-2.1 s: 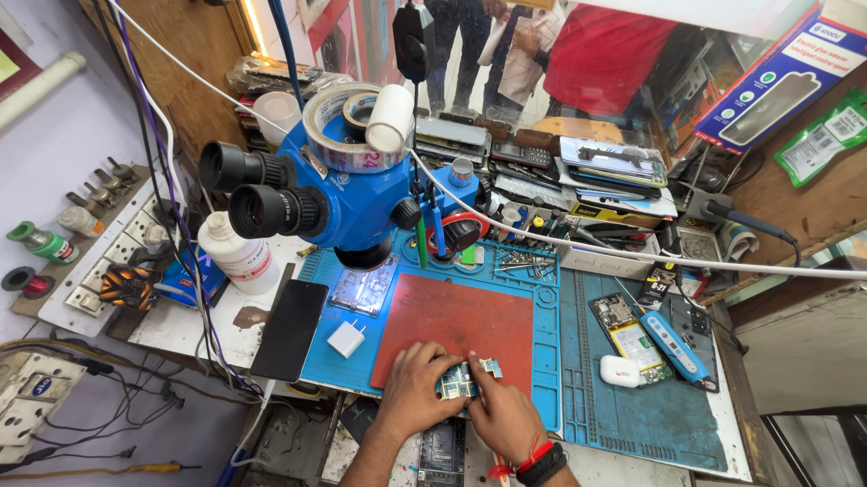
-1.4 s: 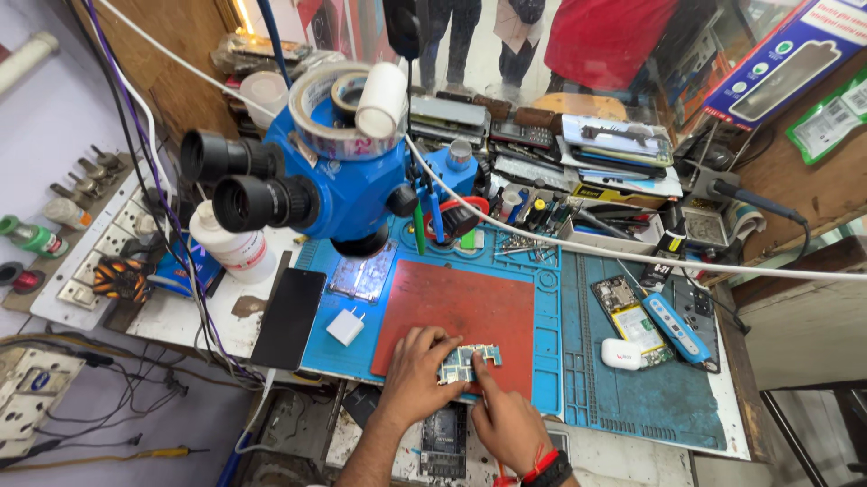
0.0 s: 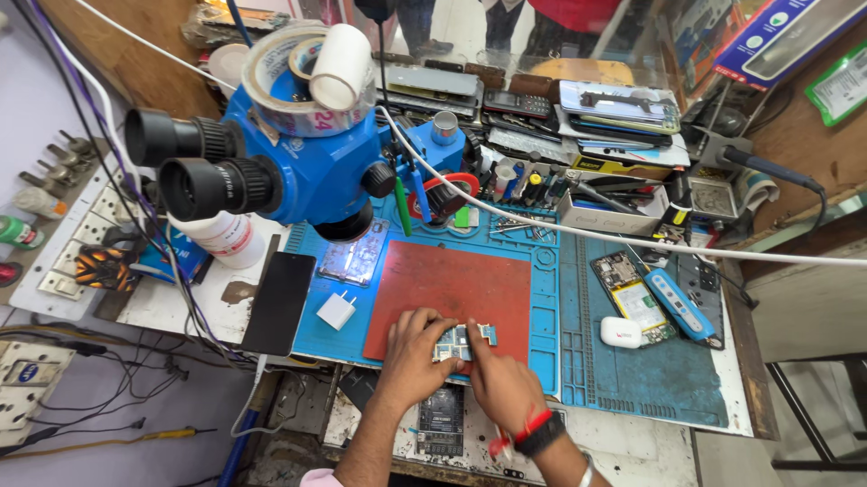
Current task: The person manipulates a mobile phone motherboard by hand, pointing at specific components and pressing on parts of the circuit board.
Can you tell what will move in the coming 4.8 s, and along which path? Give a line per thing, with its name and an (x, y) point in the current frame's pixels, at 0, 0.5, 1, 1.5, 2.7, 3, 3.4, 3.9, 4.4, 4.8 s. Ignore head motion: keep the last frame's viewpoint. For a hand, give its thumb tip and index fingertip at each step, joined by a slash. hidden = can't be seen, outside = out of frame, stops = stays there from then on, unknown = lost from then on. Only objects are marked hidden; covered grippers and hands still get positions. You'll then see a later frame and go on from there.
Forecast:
left hand: (461, 369)/(453, 322) (461, 368)/(453, 323) (460, 369)/(453, 325) (460, 370)/(455, 325) (462, 374)/(454, 331) (463, 370)/(454, 331) (455, 379)/(451, 333) (455, 387)/(458, 334) stops
right hand: (473, 365)/(473, 312) (470, 363)/(472, 313) (469, 371)/(471, 319) (470, 372)/(472, 323) (470, 372)/(472, 321) (474, 408)/(473, 352) (470, 396)/(472, 343) (478, 406)/(480, 335) stops

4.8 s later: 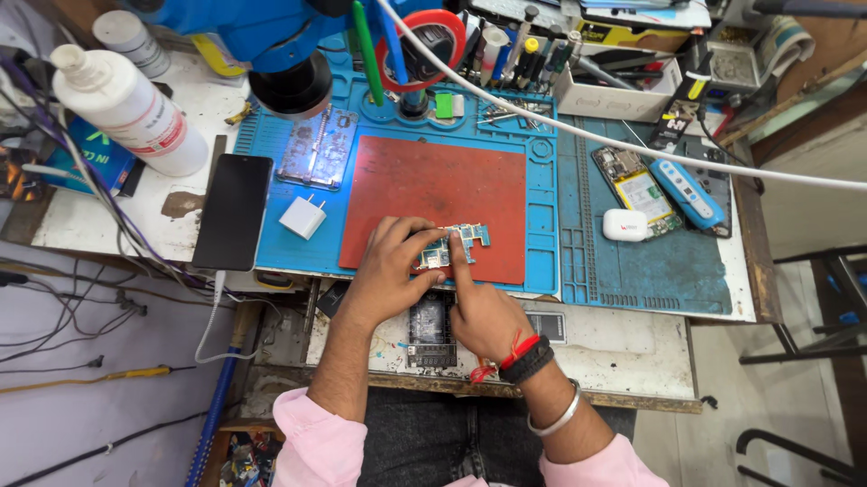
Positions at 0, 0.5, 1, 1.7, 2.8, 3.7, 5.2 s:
right hand: (463, 306)/(465, 229) (460, 308)/(458, 231) (464, 303)/(459, 230) (466, 305)/(470, 231) (474, 314)/(476, 240) (482, 330)/(486, 253) (481, 287)/(467, 270)

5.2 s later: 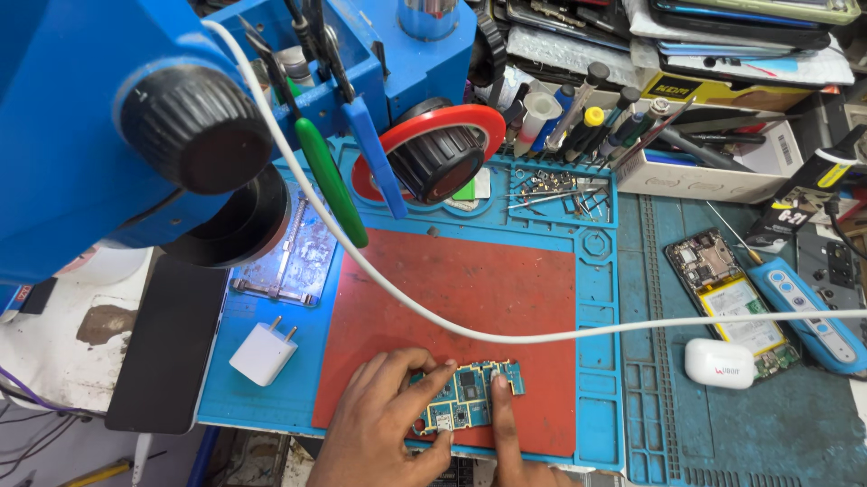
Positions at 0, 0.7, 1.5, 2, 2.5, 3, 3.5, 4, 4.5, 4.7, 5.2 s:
blue-green phone motherboard: (467, 396) (474, 389) (473, 381) (470, 381) (464, 385) (464, 387) (464, 390) (474, 389) (468, 384) stops
left hand: (444, 441)/(448, 370) (435, 399)/(453, 365) (443, 419)/(457, 362) (450, 426)/(453, 346) (445, 430)/(443, 358) (444, 431)/(447, 359) (439, 431)/(449, 359) (448, 429)/(457, 356) (447, 420)/(454, 352) (448, 416)/(456, 349) (455, 416)/(455, 348)
right hand: (509, 418)/(490, 377) (510, 389)/(471, 364) (492, 392)/(463, 376) (490, 415)/(501, 370) (500, 450)/(517, 362) (498, 446)/(520, 358) (507, 445)/(512, 365) (503, 432)/(522, 359) (497, 415)/(504, 346) (496, 404)/(503, 338) (481, 401)/(494, 336)

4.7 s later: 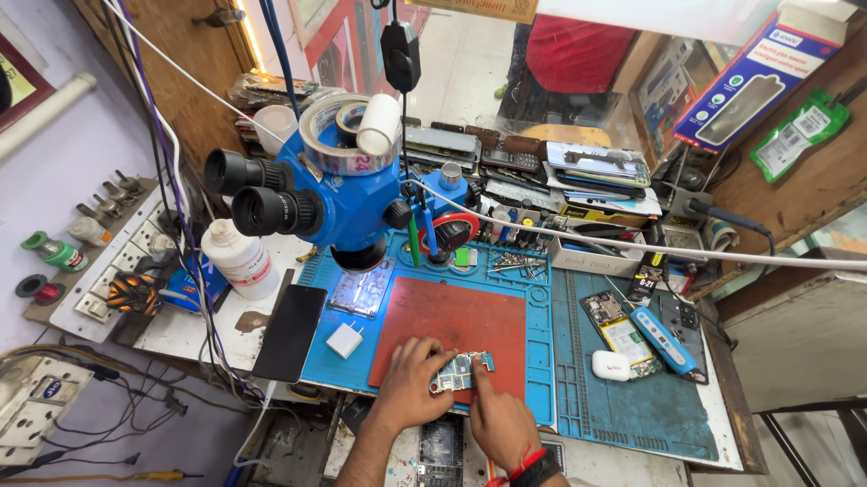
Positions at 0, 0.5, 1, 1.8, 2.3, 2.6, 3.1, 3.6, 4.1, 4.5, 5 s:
blue-green phone motherboard: (461, 372) (456, 374) (458, 374) (458, 382) (453, 381) (452, 381) (445, 383) (452, 381) stops
white and orange toothbrush: hidden hidden hidden (491, 372) (468, 368) (466, 370) (550, 376) (558, 385) (561, 381) (557, 387) (561, 391)
left hand: (447, 396)/(452, 353) (451, 397)/(452, 354) (450, 394)/(452, 354) (447, 401)/(449, 358) (452, 399)/(446, 347) (452, 398)/(446, 341) (452, 400)/(446, 344) (454, 400)/(451, 355) (454, 402)/(450, 367) (454, 400)/(457, 370) (454, 401)/(457, 373)
right hand: (477, 402)/(482, 357) (468, 404)/(477, 358) (472, 399)/(476, 361) (496, 380)/(488, 377) (468, 367)/(486, 371) (463, 372)/(488, 375) (454, 373)/(473, 374) (464, 373)/(483, 376) stops

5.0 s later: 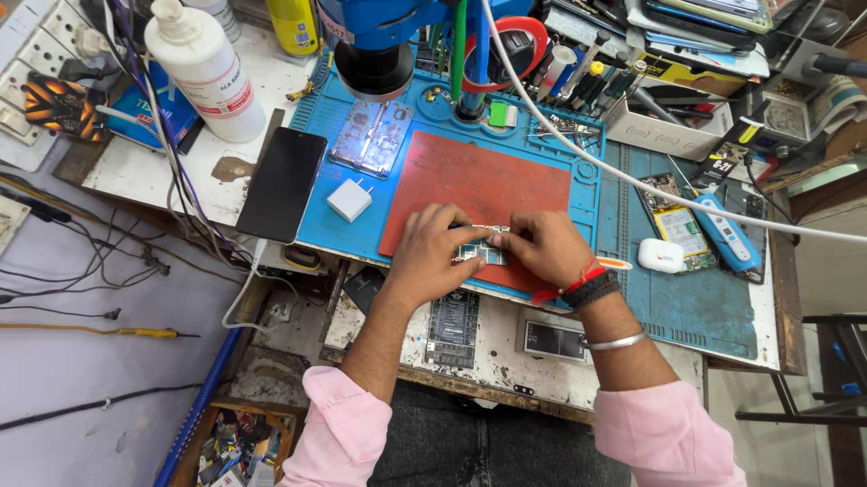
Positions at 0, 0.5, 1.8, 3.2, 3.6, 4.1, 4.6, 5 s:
left hand: (481, 264)/(488, 233) (481, 268)/(484, 227) (476, 275)/(465, 233) (478, 279)/(465, 214) (477, 277)/(466, 213) (474, 278)/(465, 216) stops
right hand: (497, 238)/(518, 245) (493, 238)/(515, 245) (498, 278)/(486, 245) (484, 275)/(473, 247) (484, 276)/(475, 248) (480, 276)/(469, 245) (480, 280)/(473, 248) (488, 276)/(479, 248)

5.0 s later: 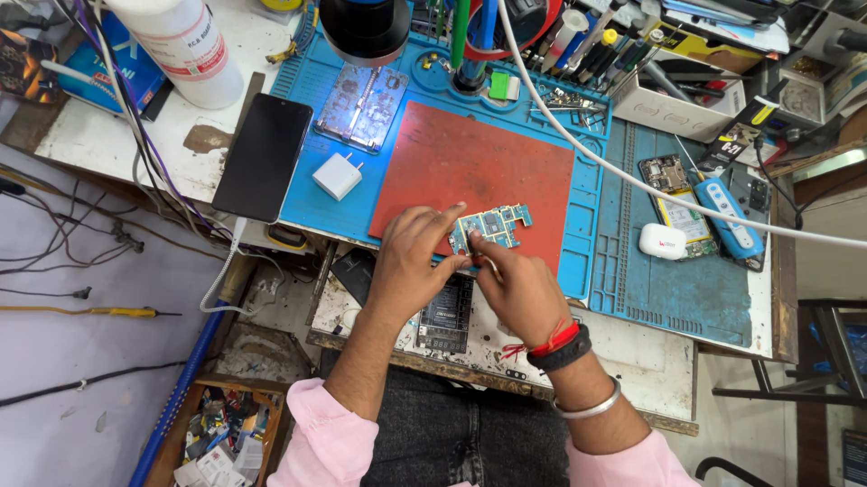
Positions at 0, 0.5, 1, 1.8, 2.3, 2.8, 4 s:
white and orange toothbrush: hidden hidden hidden (498, 275) (500, 278) (489, 261) (477, 259)
left hand: (469, 264)/(461, 205) (468, 266)/(460, 207) (470, 266)/(459, 243) (470, 267)/(458, 248) (471, 268)/(459, 247) (468, 265)/(463, 246) (461, 262)/(466, 226)
right hand: (481, 265)/(472, 233) (483, 265)/(475, 235) (488, 257)/(481, 229) (491, 273)/(483, 245) (494, 277)/(485, 241) (495, 297)/(492, 259) (483, 285)/(476, 256)

